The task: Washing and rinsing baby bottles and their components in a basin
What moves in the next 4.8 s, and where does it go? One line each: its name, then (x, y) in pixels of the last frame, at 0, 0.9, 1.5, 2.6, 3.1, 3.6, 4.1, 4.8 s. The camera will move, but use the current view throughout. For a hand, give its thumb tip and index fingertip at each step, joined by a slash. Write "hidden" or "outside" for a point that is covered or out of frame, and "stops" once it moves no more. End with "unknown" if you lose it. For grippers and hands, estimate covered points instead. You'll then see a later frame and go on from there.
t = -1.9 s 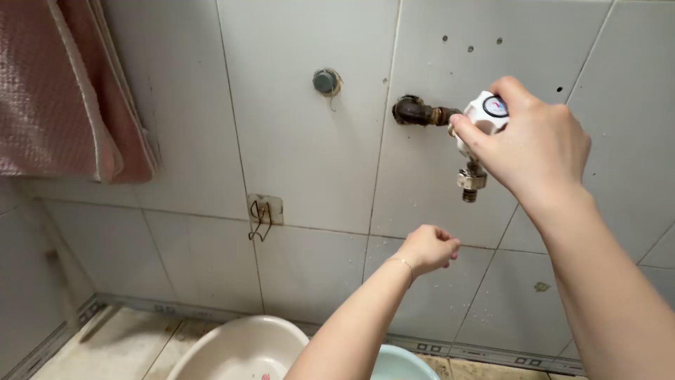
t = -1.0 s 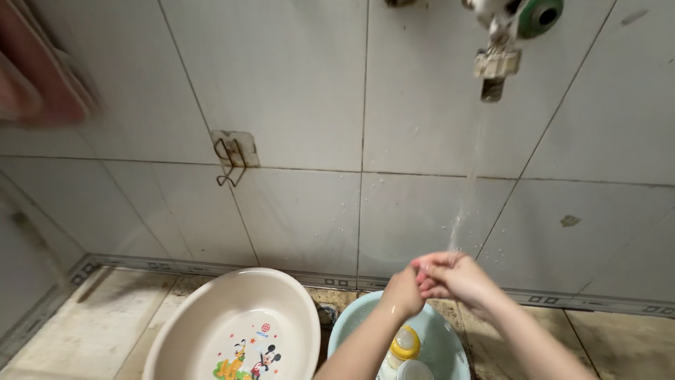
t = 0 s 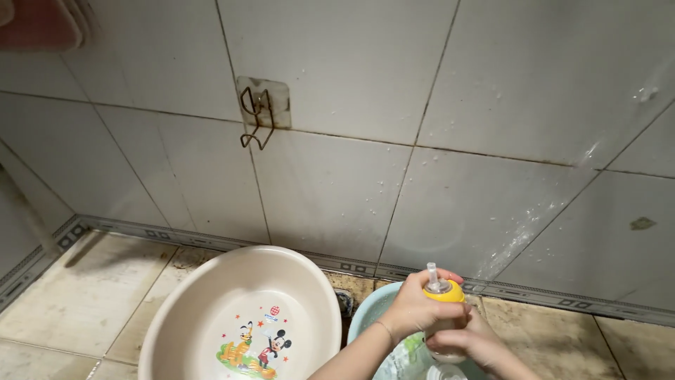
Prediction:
short clear baby bottle: (445, 329) (464, 319) (456, 326) (475, 310) (562, 328) (477, 300) (465, 303) (464, 297)
yellow bottle ring: (443, 292) (447, 289) (434, 256) (438, 309) (462, 312) (428, 303) (412, 300) (414, 298)
clear silicone nipple: (433, 279) (424, 275) (420, 249) hidden (460, 310) (427, 301) (411, 297) (412, 294)
clear straw with white weight: hidden (458, 300) (444, 284) hidden hidden (425, 327) (408, 325) (408, 322)
left hand: (466, 312)/(461, 288) (444, 263)/(439, 275) (419, 223)/(437, 240) (431, 282)/(436, 301) (447, 291)/(466, 306) (417, 283)/(426, 297) (401, 278)/(409, 294) (403, 276)/(409, 292)
right hand: (436, 342)/(432, 315) (445, 329)/(477, 299) (436, 336)/(465, 303) (460, 317)/(484, 282) (566, 312)/(535, 326) (463, 313)/(482, 280) (456, 314)/(468, 284) (453, 306)/(468, 276)

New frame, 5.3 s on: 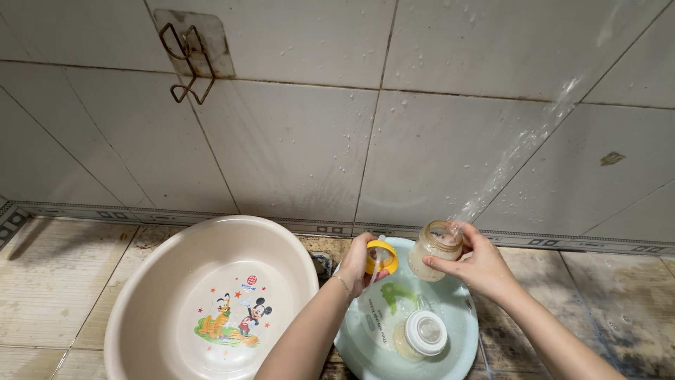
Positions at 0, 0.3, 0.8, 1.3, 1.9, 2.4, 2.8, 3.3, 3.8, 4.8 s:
short clear baby bottle: (436, 250) (428, 254) (423, 255) (450, 264) (579, 276) (462, 244) (426, 227) (433, 250) (496, 256) (400, 306)
yellow bottle ring: (380, 259) (381, 260) (379, 256) (396, 262) (441, 268) (394, 271) (390, 272) (388, 268) (428, 263) (402, 269)
clear silicone nipple: (379, 254) (380, 256) (378, 252) hidden hidden hidden hidden hidden hidden (407, 263)
clear straw with white weight: (373, 280) (375, 281) (375, 279) (391, 285) (428, 292) (391, 292) (387, 296) (384, 292) (421, 289) hidden
left hand: (372, 235)/(381, 246) (371, 238)/(381, 250) (367, 231)/(377, 244) (387, 243)/(392, 250) (437, 249)/(439, 258) (389, 251)/(392, 262) (385, 251)/(388, 261) (383, 249)/(386, 258) (421, 243)/(428, 252) (392, 249)/(398, 236)
right hand: (429, 262)/(442, 229) (426, 262)/(442, 228) (424, 262)/(437, 228) (431, 267)/(449, 233) (570, 256)/(526, 276) (428, 270)/(438, 225) (427, 260)/(447, 220) (432, 254)/(454, 226) (504, 233)/(489, 248) (422, 265)/(414, 262)

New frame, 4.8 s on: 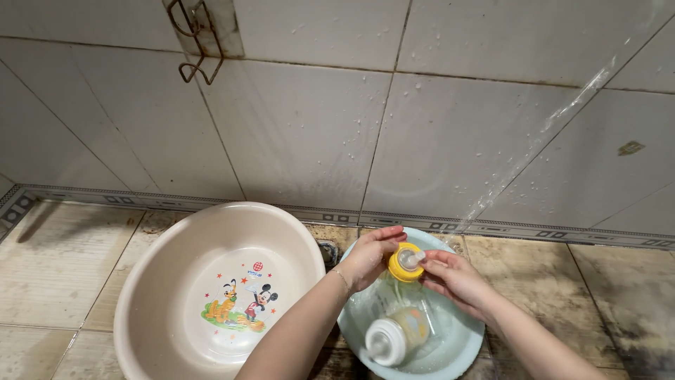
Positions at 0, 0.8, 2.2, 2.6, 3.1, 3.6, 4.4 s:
clear silicone nipple: (411, 259) (427, 264) (421, 241) (415, 243) (428, 240) (422, 238) (425, 234)
clear straw with white weight: hidden hidden (440, 269) (433, 269) (446, 259) (469, 255) (453, 269)
left hand: (396, 244)/(403, 230) (402, 249)/(399, 254) (413, 229)/(418, 244) (409, 232)/(416, 243) (420, 233)/(424, 238) (420, 243)/(431, 240) (421, 236)/(434, 234)
right hand: (426, 261)/(419, 257) (430, 248)/(438, 270) (448, 240)/(431, 240) (457, 235)/(439, 237) (461, 233)/(451, 228) (479, 219)/(468, 215) (446, 230)/(440, 252)

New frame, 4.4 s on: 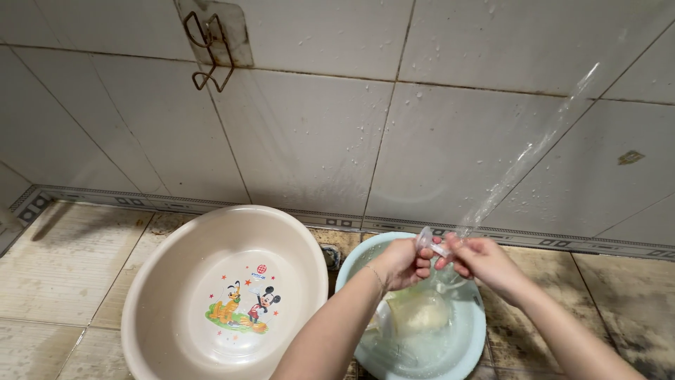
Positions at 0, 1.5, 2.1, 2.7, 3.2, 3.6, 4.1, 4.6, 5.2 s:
clear straw with white weight: (456, 277) (459, 270) (447, 277) (438, 268) (452, 265) (451, 269) (449, 265) (442, 266) (443, 262)
left hand: (424, 244)/(437, 242) (422, 259)/(414, 264) (439, 250)/(459, 262) (431, 262)/(442, 274) (459, 243)/(470, 247) (455, 255)/(468, 260) (436, 281)/(446, 285) (419, 293)/(427, 299) (411, 302)/(416, 308)
right hand: (448, 238)/(443, 260) (454, 234)/(442, 235) (466, 230)/(457, 228) (471, 222)/(461, 221) (473, 227)/(465, 223) (481, 213)/(475, 212) (486, 208)/(479, 207) (487, 210)/(481, 206) (493, 206)/(488, 202)

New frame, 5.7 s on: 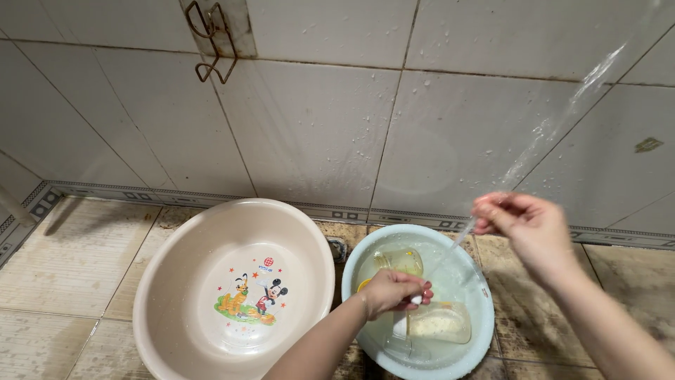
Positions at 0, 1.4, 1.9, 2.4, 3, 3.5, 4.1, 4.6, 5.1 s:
tall clear baby bottle: (440, 322) (446, 318) (466, 309) (458, 277) (476, 279) (463, 252) (479, 232) (490, 231) (486, 252)
white bottle cap with nipple and straw: (401, 325) (416, 310) (463, 248) (445, 229) (453, 207) (403, 150) (395, 192) (423, 225) (432, 237)
left hand: (426, 287)/(429, 288) (405, 250)/(398, 246) (487, 277)/(490, 248) (471, 230)/(439, 211) (470, 202)/(458, 202) (364, 135)/(419, 145) (373, 170)/(410, 190) (413, 200)/(439, 231) (421, 211)/(441, 239)
right hand: (486, 206)/(478, 202) (451, 345)/(432, 294) (456, 305)/(442, 281) (445, 261)/(462, 241) (451, 281)/(480, 254) (442, 264)/(475, 234) (455, 248)/(493, 214) (474, 253)/(499, 209) (481, 256)/(486, 225)

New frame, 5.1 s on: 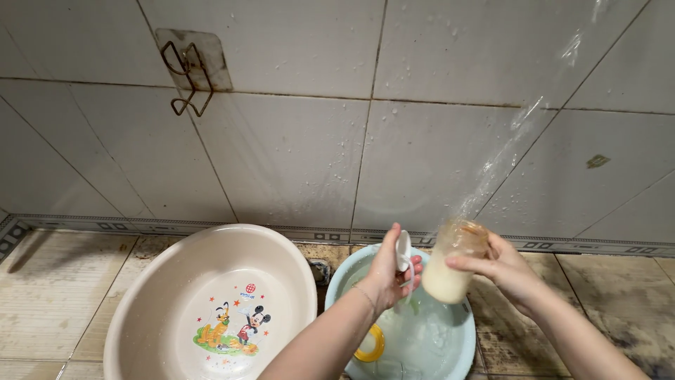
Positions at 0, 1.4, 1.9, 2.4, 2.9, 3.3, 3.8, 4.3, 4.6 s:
tall clear baby bottle: (454, 262) (429, 244) (438, 227) (420, 244) (455, 266) (491, 273) (538, 278) (420, 325) (420, 325)
white bottle cap with nipple and straw: (403, 251) (382, 254) (381, 255) (378, 261) (385, 262) (424, 267) (430, 265) (418, 264) (426, 273)
left hand: (393, 225)/(415, 251) (374, 228)/(392, 252) (374, 230)/(392, 254) (374, 233)/(390, 261) (383, 235)/(394, 262) (421, 239)/(433, 269) (426, 243)/(435, 263) (422, 259)/(409, 256) (412, 266)/(402, 258)
right hand: (451, 266)/(455, 235) (429, 262)/(447, 226) (428, 250)/(453, 211) (427, 237)/(438, 214) (436, 271)/(453, 233) (496, 254)/(508, 259) (541, 254)/(506, 284) (437, 247)/(418, 268) (434, 250)/(418, 260)

